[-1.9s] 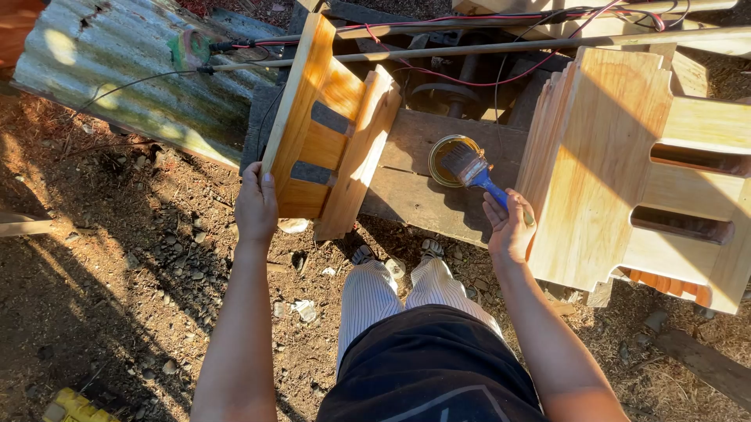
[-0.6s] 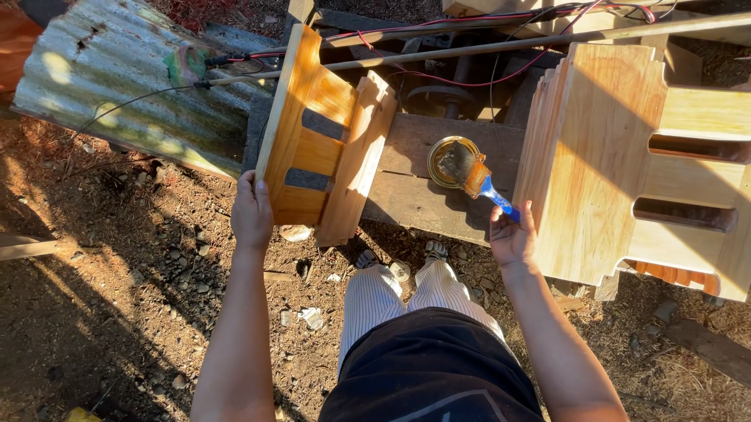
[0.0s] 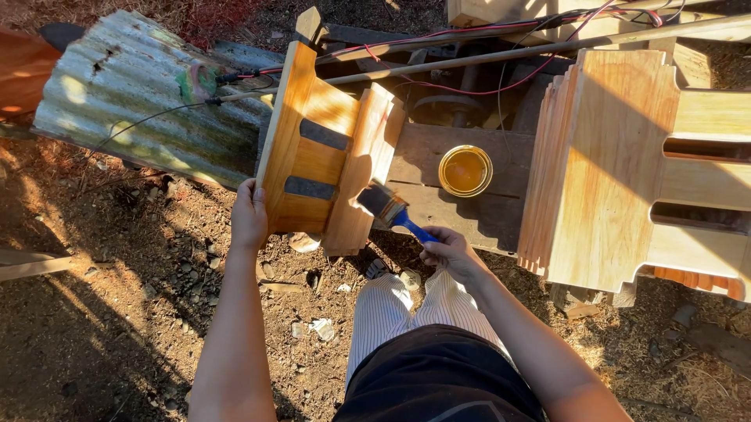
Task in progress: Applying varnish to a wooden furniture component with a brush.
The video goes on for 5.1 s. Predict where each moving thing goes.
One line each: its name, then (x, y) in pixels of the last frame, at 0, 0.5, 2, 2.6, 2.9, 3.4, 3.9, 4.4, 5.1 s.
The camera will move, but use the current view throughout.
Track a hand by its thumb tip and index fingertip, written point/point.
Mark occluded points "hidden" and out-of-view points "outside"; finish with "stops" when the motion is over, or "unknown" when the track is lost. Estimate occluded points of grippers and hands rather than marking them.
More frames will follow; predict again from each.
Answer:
blue-handled paintbrush: (399, 217) (414, 186) (399, 133) (384, 177) (373, 226) (371, 250) (368, 234) (373, 230) (387, 187)
right hand: (427, 244)/(421, 231) (423, 205)/(422, 188) (408, 155)/(409, 136) (397, 204)/(393, 190) (390, 250)/(384, 234) (396, 263)/(384, 251) (398, 246)/(384, 234) (389, 254)/(381, 243) (413, 200)/(405, 192)

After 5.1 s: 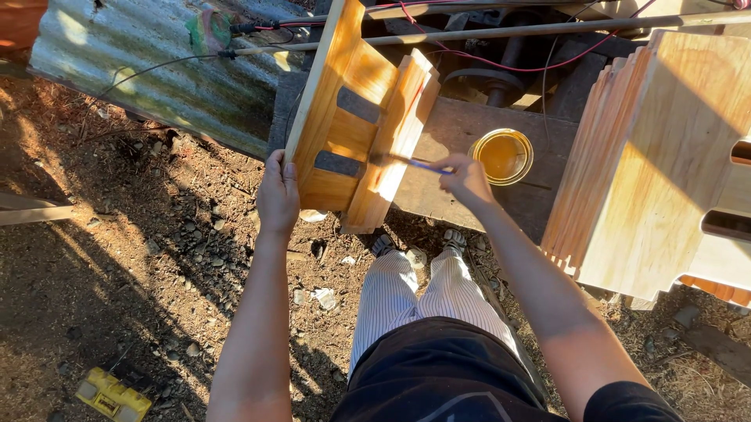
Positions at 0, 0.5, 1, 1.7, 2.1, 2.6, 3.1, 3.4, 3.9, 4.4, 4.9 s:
blue-handled paintbrush: (413, 163) (403, 191) (444, 106) (442, 105) (425, 97) (437, 97) (440, 94) (442, 108) (402, 176) (403, 186) (453, 87)
left hand: (290, 162)/(285, 152) (288, 158)/(285, 149) (290, 157)/(284, 149) (288, 155)/(283, 148) (284, 154)/(282, 147) (274, 150)/(278, 146) (267, 147)/(272, 147) (270, 148)/(276, 147) stops
right hand: (440, 179)/(431, 170) (426, 220)/(422, 208) (450, 138)/(456, 113) (453, 144)/(451, 117) (439, 132)/(432, 100) (447, 129)/(441, 104) (452, 134)/(449, 108) (458, 139)/(453, 116) (422, 204)/(412, 183) (423, 198)/(425, 197) (459, 102)/(465, 97)

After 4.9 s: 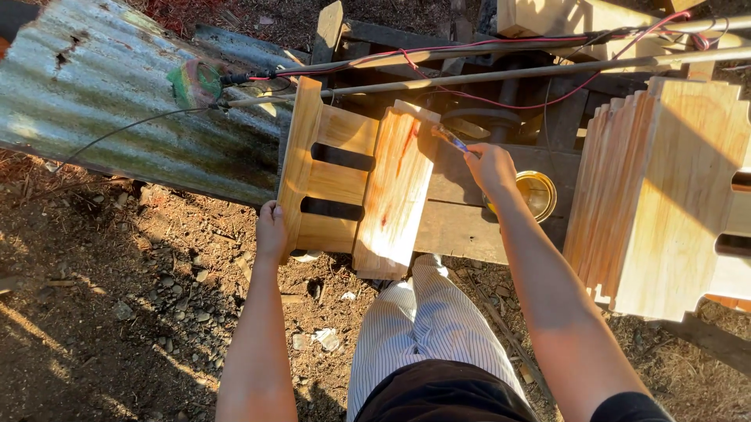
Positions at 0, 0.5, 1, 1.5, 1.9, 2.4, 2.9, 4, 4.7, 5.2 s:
slotted wooden furniture panel: (351, 183) (352, 184) (358, 180) (358, 177) (357, 178) (358, 177) (358, 178) (361, 173) (353, 169) (382, 170)
blue-handled paintbrush: (455, 142) (448, 181) (429, 238) (447, 193) (470, 141) (444, 214) (463, 163) (440, 154) (402, 138) (422, 120)
left hand: (278, 206)/(282, 204) (279, 204)/(282, 204) (281, 198)/(284, 199) (281, 197)/(283, 198) (280, 198)/(284, 198) (279, 197)/(284, 197) (281, 198)/(286, 199) (287, 192)/(295, 192) (289, 195)/(291, 193) (328, 209)/(317, 203)
right hand: (464, 156)/(466, 150) (466, 199)/(464, 194) (445, 255)/(442, 253) (463, 202)/(461, 205) (479, 153)/(478, 155) (463, 223)/(461, 224) (475, 169)/(473, 167) (451, 167)/(457, 170) (423, 151)/(420, 153) (439, 129)/(438, 128)

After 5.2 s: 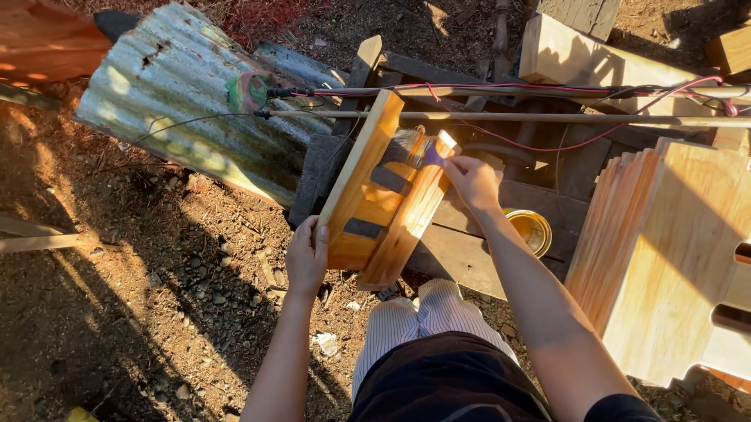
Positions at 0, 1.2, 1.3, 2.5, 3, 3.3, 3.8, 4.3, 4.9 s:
slotted wooden furniture panel: (383, 197) (411, 205) (411, 205) (413, 207) (414, 211) (419, 216) (428, 223) stops
blue-handled paintbrush: (429, 155) (484, 181) (483, 173) (498, 194) (479, 264) (462, 267) (430, 270) (438, 279) (441, 286)
left hand: (323, 227)/(316, 219) (363, 253)/(351, 242) (365, 252)/(353, 242) (374, 265)/(365, 235) (378, 283)/(363, 248) (372, 291)/(362, 257) (377, 305)/(370, 271) (375, 303)/(369, 275) (363, 306)/(352, 269)
right hand: (444, 166)/(445, 164) (500, 192)/(502, 187) (498, 189)/(499, 185) (516, 222)/(510, 222) (513, 270)/(510, 256) (479, 280)/(485, 272) (433, 281)/(439, 272) (437, 291)/(435, 279) (451, 296)/(449, 286)

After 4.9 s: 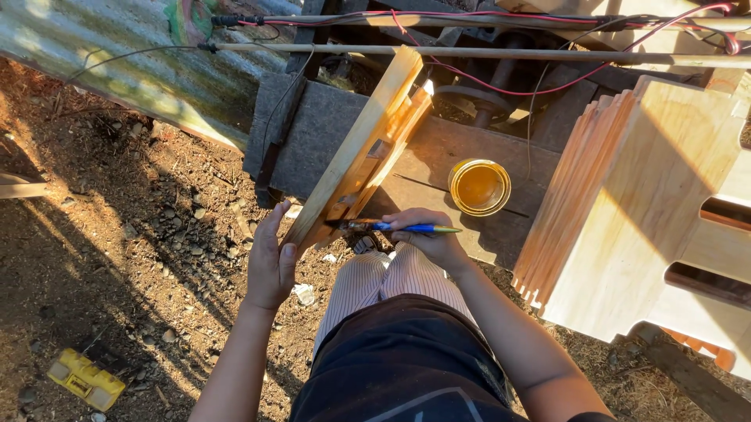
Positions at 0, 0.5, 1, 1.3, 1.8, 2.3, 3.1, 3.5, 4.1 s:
slotted wooden furniture panel: (364, 159) (363, 161) (363, 159) (360, 157) (362, 155) (342, 153) (233, 192) (241, 172) (246, 159)
blue-handled paintbrush: (385, 226) (384, 213) (381, 211) (390, 208) (404, 205) (419, 224) (328, 250) (319, 182) (313, 150)
left hand: (293, 243)/(282, 206) (288, 242)/(281, 204) (292, 244)/(286, 204) (306, 233)/(296, 206) (309, 242)/(298, 212) (287, 253)/(273, 218) (212, 224)/(191, 167) (228, 159)/(208, 90) (241, 121)/(220, 61)
right hand: (396, 237)/(392, 226) (397, 226)/(399, 216) (389, 221)/(390, 213) (402, 216)/(404, 210) (422, 212)/(423, 205) (430, 230)/(439, 224) (327, 256)/(336, 263) (315, 188)/(320, 197) (307, 162)/(315, 172)

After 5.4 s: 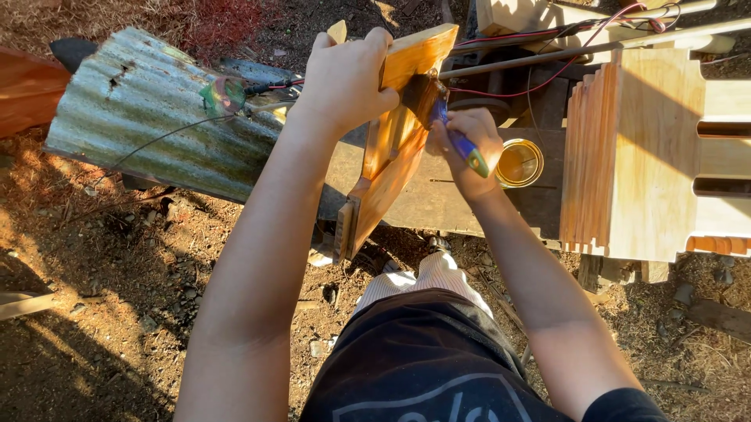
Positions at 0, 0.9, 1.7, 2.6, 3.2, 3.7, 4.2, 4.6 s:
slotted wooden furniture panel: (391, 141) (398, 131) (402, 112) (399, 122) (399, 127) (416, 134) (437, 124) (451, 114)
blue-handled paintbrush: (444, 121) (462, 129) (464, 96) (481, 84) (495, 96) (572, 145) (619, 157) (616, 169)
left hand: (386, 94)/(381, 47) (384, 90)/(386, 43) (387, 84)/(391, 41) (385, 83)/(386, 44) (382, 85)/(373, 50) (388, 65)/(356, 35) (420, 46)/(393, 14) (410, 51)/(357, 40)
right hand: (432, 124)/(442, 126) (459, 136)/(466, 131) (456, 105)/(458, 110) (473, 92)/(482, 92) (494, 100)/(505, 101) (570, 146)/(581, 147) (622, 158)/(635, 159) (621, 169)/(634, 171)

